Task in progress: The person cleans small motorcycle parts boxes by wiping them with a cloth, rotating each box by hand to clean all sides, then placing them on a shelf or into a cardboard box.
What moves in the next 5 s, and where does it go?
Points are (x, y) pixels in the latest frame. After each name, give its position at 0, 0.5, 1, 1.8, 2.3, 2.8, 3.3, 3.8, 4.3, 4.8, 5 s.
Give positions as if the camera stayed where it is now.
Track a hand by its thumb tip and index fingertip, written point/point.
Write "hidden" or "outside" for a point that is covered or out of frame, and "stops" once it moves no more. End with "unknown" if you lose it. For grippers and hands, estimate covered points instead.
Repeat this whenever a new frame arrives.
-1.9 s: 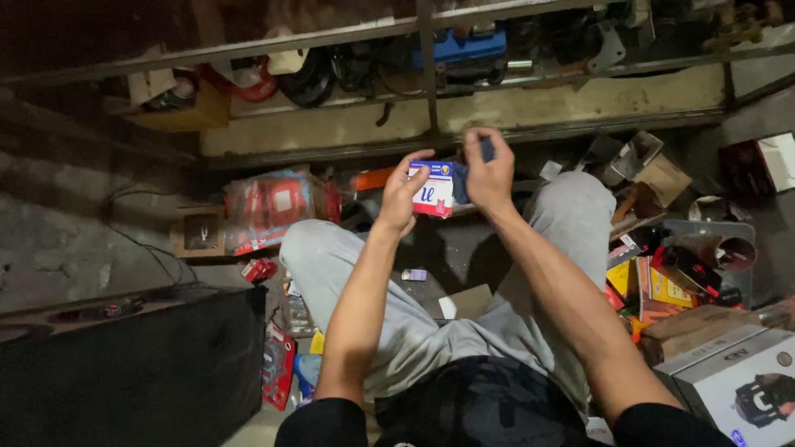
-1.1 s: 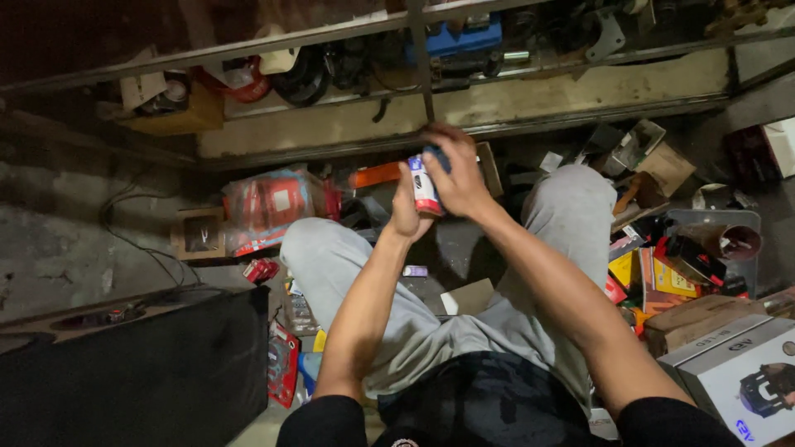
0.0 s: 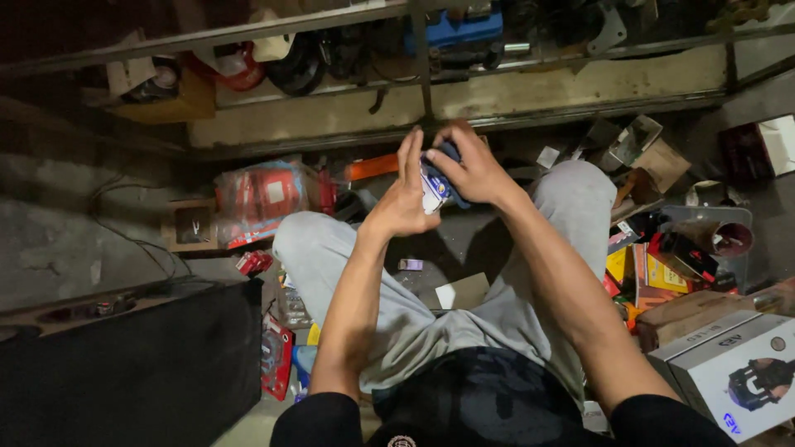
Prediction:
small red, white and blue parts box: (434, 191) (435, 197) (417, 178) (412, 159) (410, 159) (428, 176) (401, 159) (418, 177) (421, 163) (413, 149) (410, 160)
dark blue cloth: (450, 164) (451, 170) (443, 162) (455, 153) (442, 153) (461, 156) (414, 186) (433, 143) (450, 170) (433, 172) (444, 174)
left hand: (435, 212)/(414, 131) (442, 221)/(431, 144) (431, 202)/(427, 148) (404, 147)/(411, 148) (384, 151)/(424, 143) (428, 168)/(420, 146) (360, 154)/(399, 132) (379, 167)/(403, 138) (433, 183)/(410, 137) (410, 171)/(406, 134) (383, 162)/(395, 128)
right hand: (431, 157)/(439, 142) (435, 166)/(440, 146) (428, 168)/(436, 146) (465, 124)/(462, 117) (431, 149)/(437, 133) (484, 121)/(474, 116) (407, 206)/(400, 171) (417, 162)/(424, 130) (438, 179)/(435, 156) (431, 171)/(430, 146) (435, 181)/(429, 159)

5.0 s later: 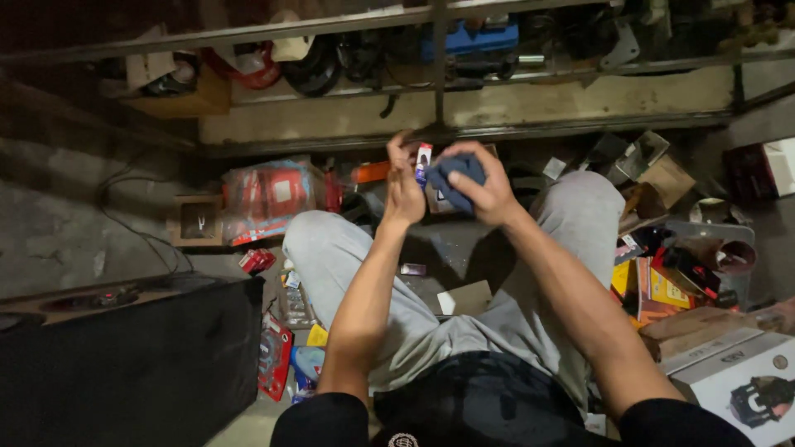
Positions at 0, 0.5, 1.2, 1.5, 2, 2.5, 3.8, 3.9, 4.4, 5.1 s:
small red, white and blue parts box: (422, 164) (427, 178) (409, 171) (425, 159) (432, 166) (441, 184) (423, 165) (433, 180) (422, 154) (449, 169)
dark blue cloth: (456, 179) (456, 165) (457, 154) (460, 163) (465, 176) (470, 151) (450, 159) (455, 156) (441, 182) (471, 199)
left hand: (396, 164)/(408, 132) (400, 174)/(414, 134) (369, 151)/(393, 137) (402, 149)/(414, 134) (426, 164)/(433, 148) (434, 170)/(442, 153) (419, 160)/(433, 155) (427, 166)/(443, 157) (409, 158)/(444, 155) (469, 210)/(434, 130)
right hand: (447, 185)/(441, 163) (440, 176)/(442, 146) (446, 149)/(460, 123) (441, 164)/(459, 130) (455, 176)/(468, 142) (443, 169)/(465, 127) (430, 174)/(445, 136) (436, 167)/(451, 130) (432, 178)/(443, 153) (474, 158)/(453, 140)

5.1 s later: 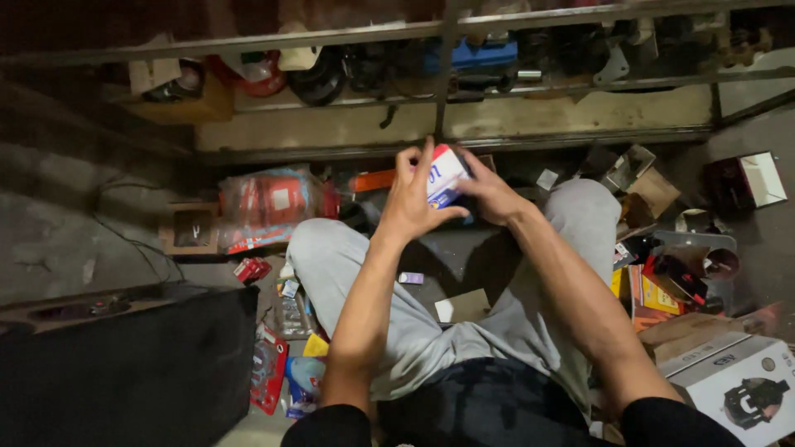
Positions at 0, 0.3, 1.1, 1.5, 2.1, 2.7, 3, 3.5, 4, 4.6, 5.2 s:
small red, white and blue parts box: (443, 176) (444, 162) (417, 172) (379, 165) (371, 132) outside hidden hidden hidden hidden hidden
dark blue cloth: (466, 205) (448, 204) (411, 219) (388, 210) (390, 182) (412, 156) (411, 141) (417, 139) (427, 152) (423, 159) (406, 168)
left hand: (464, 217)/(427, 138) (402, 167)/(412, 132) (377, 167)/(401, 150) (342, 160)/(374, 134) (346, 166)/(357, 115) (387, 126)/(391, 99) (396, 116)/(396, 93) (409, 119)/(407, 95) (420, 130)/(418, 110) (420, 135)/(417, 113) (391, 138)/(392, 123)
right hand: (468, 165)/(446, 147) (459, 166)/(448, 133) (425, 212)/(425, 124) (391, 210)/(379, 136) (410, 148)/(390, 120) outside unknown

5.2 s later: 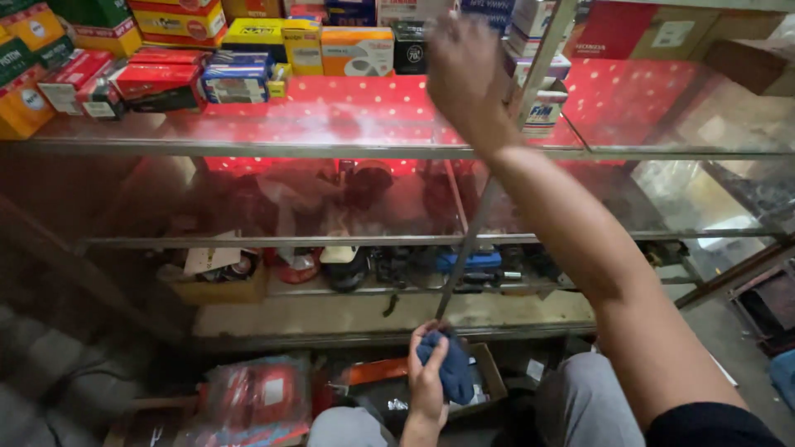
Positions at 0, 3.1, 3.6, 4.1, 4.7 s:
dark blue cloth: (447, 364) hidden hidden hidden (598, 395)
small red, white and blue parts box: hidden hidden outside outside (256, 433)
left hand: (439, 335)/(437, 322) outside outside outside outside

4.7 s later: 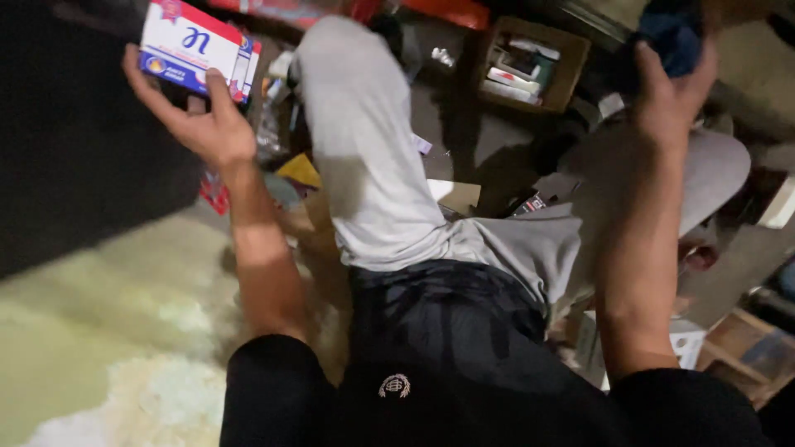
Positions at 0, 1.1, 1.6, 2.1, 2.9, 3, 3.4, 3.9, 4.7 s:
dark blue cloth: (672, 35) (694, 6) (667, 11) (611, 26) (571, 50) (562, 74) (611, 22) (585, 26) (585, 23)
small red, white and blue parts box: (193, 47) (490, 56) (500, 55) (525, 35) (531, 20) (535, 24) (534, 59) (525, 54) (525, 44)
small red, white and blue parts box: (247, 75) (531, 58) (561, 76) (654, 134) stops
left hand: (211, 77)/(136, 58) (482, 67)/(474, 29) (495, 50)/(492, 37) outside outside outside outside outside outside
right hand: (649, 51)/(690, 19) (680, 14)/outside (647, 20)/outside (604, 32)/outside (559, 60)/(581, 23) (552, 67)/(574, 29) (573, 39)/(600, 1) (557, 38)/(585, 5) (539, 56)/(564, 13)

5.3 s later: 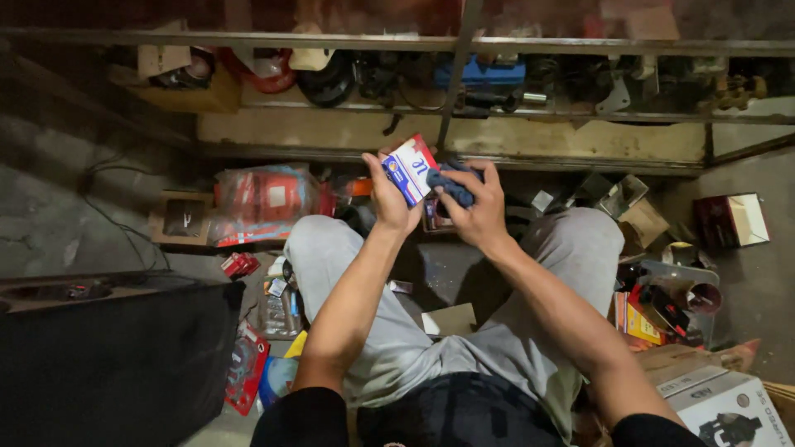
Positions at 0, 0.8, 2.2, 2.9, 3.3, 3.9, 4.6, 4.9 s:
dark blue cloth: (455, 184) (471, 169) (456, 189) (443, 208) (447, 181) (457, 183) (461, 173) (464, 180)
small red, white and blue parts box: (411, 170) (434, 193) (431, 186) (418, 185) (420, 195) (429, 198) stops
left hand: (364, 156)/(407, 143) (395, 159)/(435, 158) (412, 171)/(439, 166) (383, 168)/(423, 163) (385, 168)/(422, 159) (437, 205)/(433, 179) stops
right hand: (435, 203)/(439, 183) (453, 177)/(462, 158) (444, 198)/(449, 178) (432, 219)/(431, 198) (427, 200)/(432, 181) (452, 183)/(455, 165) (451, 181)/(452, 166) (457, 171)/(459, 159)

